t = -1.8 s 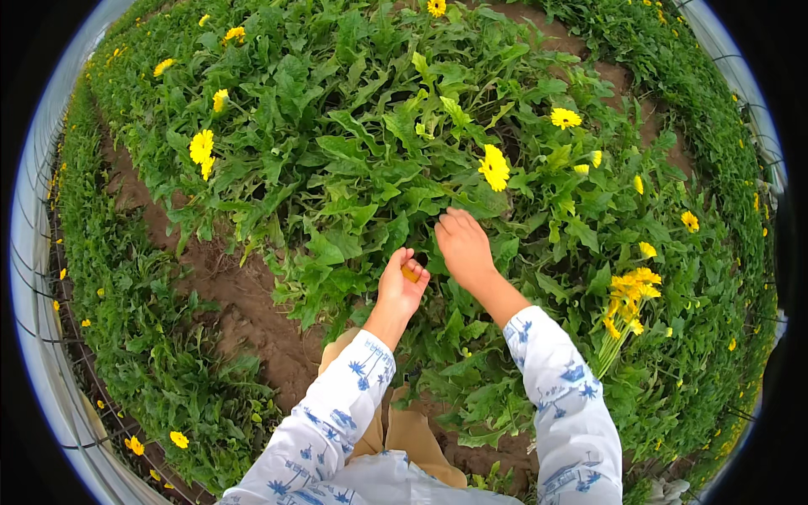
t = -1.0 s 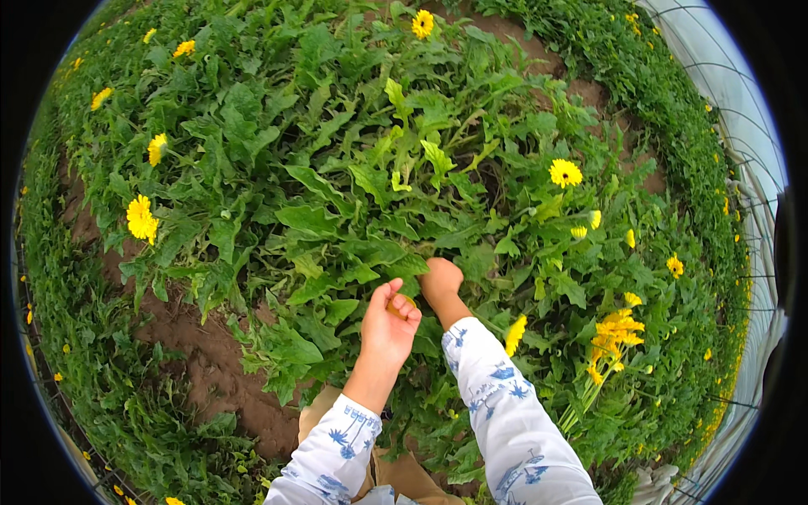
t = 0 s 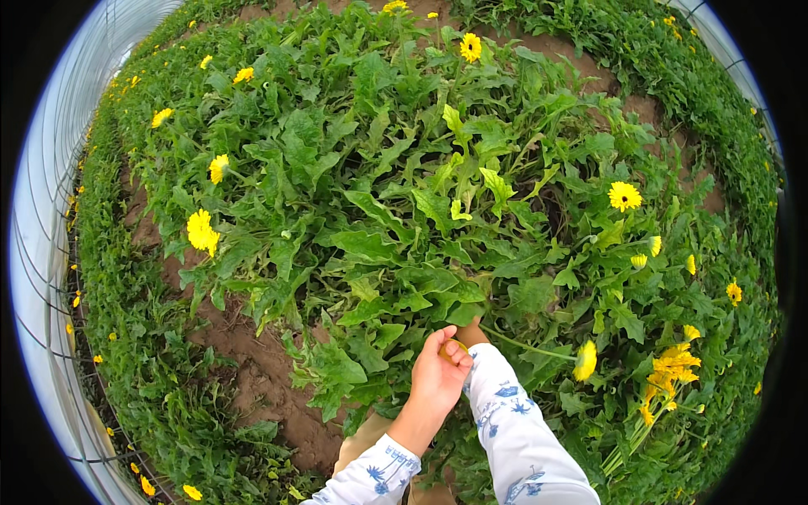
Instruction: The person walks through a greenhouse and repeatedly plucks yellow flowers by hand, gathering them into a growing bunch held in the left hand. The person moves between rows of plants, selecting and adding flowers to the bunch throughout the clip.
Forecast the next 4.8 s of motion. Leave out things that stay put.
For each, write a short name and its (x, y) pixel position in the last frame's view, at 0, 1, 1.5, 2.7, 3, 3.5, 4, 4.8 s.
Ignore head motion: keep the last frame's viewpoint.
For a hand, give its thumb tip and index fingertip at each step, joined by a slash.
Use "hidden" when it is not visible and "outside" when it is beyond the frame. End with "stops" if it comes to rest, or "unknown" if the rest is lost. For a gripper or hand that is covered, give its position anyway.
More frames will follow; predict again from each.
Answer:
bunch of yellow flowers: (545, 352) outside outside (196, 322) (206, 313) (210, 319) (213, 328) (171, 356)
yellow flower with long stem: (199, 229) (199, 229) (199, 229) (335, 270) (397, 316) (362, 318) (391, 288) (146, 356)
left hand: (443, 331)/(451, 331) outside/(423, 501) (261, 467)/(272, 465) (222, 319)/(225, 320) (232, 318)/(234, 320) (233, 324)/(237, 326) (234, 333)/(238, 335) (196, 339)/(202, 340)
right hand: (446, 299)/(449, 301) outside (325, 483)/(329, 475) (324, 251)/(329, 248) (356, 255)/(365, 253) (328, 243)/(336, 240) (336, 242)/(346, 248) (205, 342)/(208, 344)

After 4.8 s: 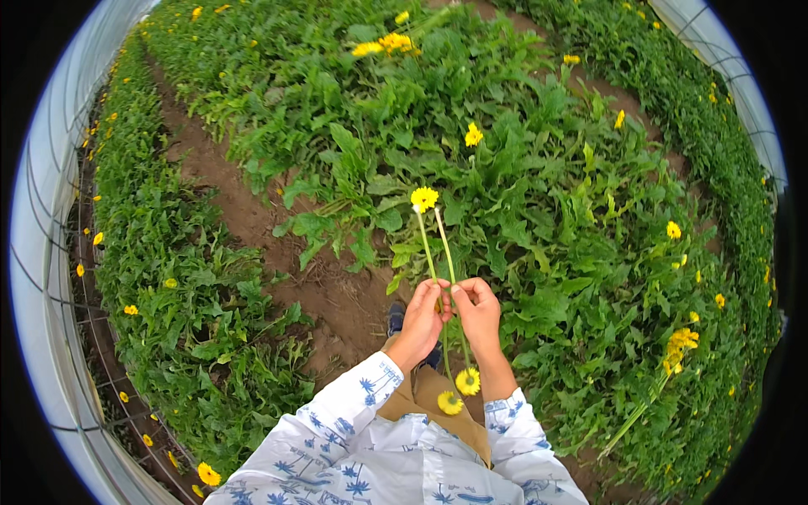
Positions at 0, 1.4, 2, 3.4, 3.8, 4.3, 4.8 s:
bunch of yellow flowers: (439, 300) (165, 276) (144, 235) (130, 129) (139, 99) (152, 75) (161, 65)
left hand: (434, 285)/(444, 286) (142, 282)/(144, 281) (117, 247)/(119, 243) (116, 137)/(118, 135) (127, 103)/(128, 101) (143, 76)/(143, 75) (156, 63)/(156, 62)
right hand: (457, 287)/(456, 289) (271, 177)/(275, 161) (238, 122)/(244, 108) (170, 79)/(176, 71) (183, 59)/(190, 52) (194, 50)/(202, 43) (181, 58)/(190, 52)

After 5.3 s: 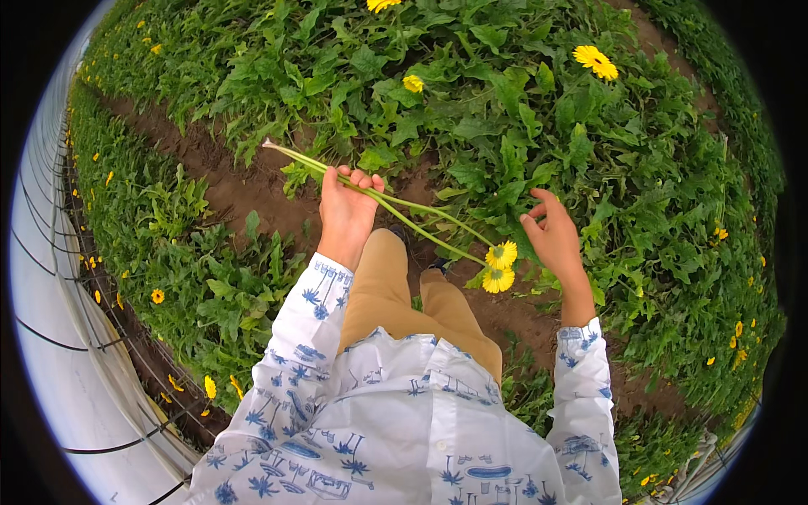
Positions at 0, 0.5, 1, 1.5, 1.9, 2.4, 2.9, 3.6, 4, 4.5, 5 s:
bunch of yellow flowers: (384, 202) (438, 172) (496, 146) (505, 127) (501, 137) (513, 143) (468, 109) (381, 109) (368, 96) (376, 104) (399, 129)
yellow flower with long stem: (595, 62) (595, 62) (623, 90) (602, 199) (577, 220) (564, 135) hidden hidden hidden hidden hidden
yellow flower with long stem: (383, 5) (383, 5) (383, 5) (383, 5) (383, 5) (383, 5) (383, 5) (472, 17) (497, 77) (500, 59) (420, 72)
left hand: (331, 168)/(344, 175) (394, 133)/(407, 141) (484, 118)/(492, 127) (499, 112)/(505, 121) (496, 120)/(502, 129) (512, 115)/(515, 125) (460, 89)/(472, 98) (354, 90)/(369, 92) (351, 84)/(364, 85) (357, 90)/(370, 91) (365, 103)/(382, 105)
right hand: (525, 220)/(536, 193) (542, 178)/(540, 167) (557, 127)/(558, 127) (528, 157)/(531, 161) (524, 163)/(525, 167) (557, 145)/(550, 152) (469, 82)/(464, 79) (422, 66)/(423, 67) (407, 81)/(412, 83) (402, 88)/(407, 90) (435, 81)/(440, 87)

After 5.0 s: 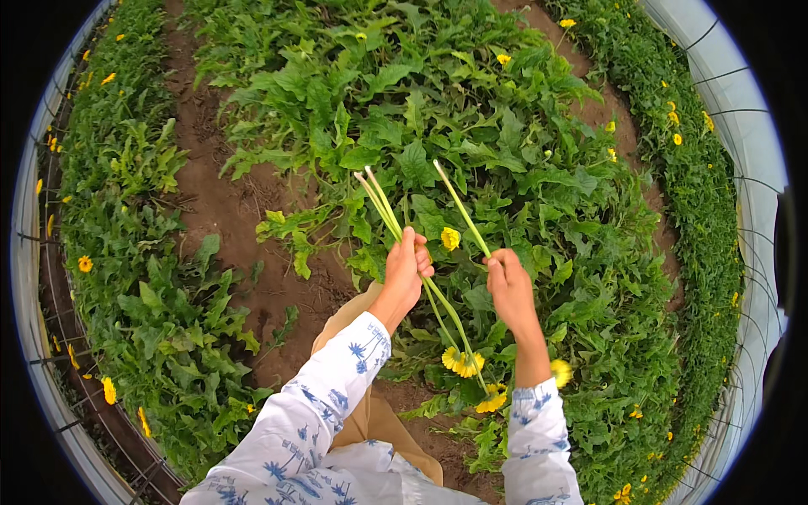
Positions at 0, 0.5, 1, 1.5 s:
bunch of yellow flowers: (427, 280) (374, 381) (213, 332) (132, 236)
left hand: (408, 229)/(422, 243) (372, 349)/(387, 361) (133, 263)/(149, 289) (89, 223)/(90, 228)
right hand: (492, 260)/(490, 264) (395, 381)/(405, 381) (399, 395)/(411, 386) (268, 209)/(275, 189)

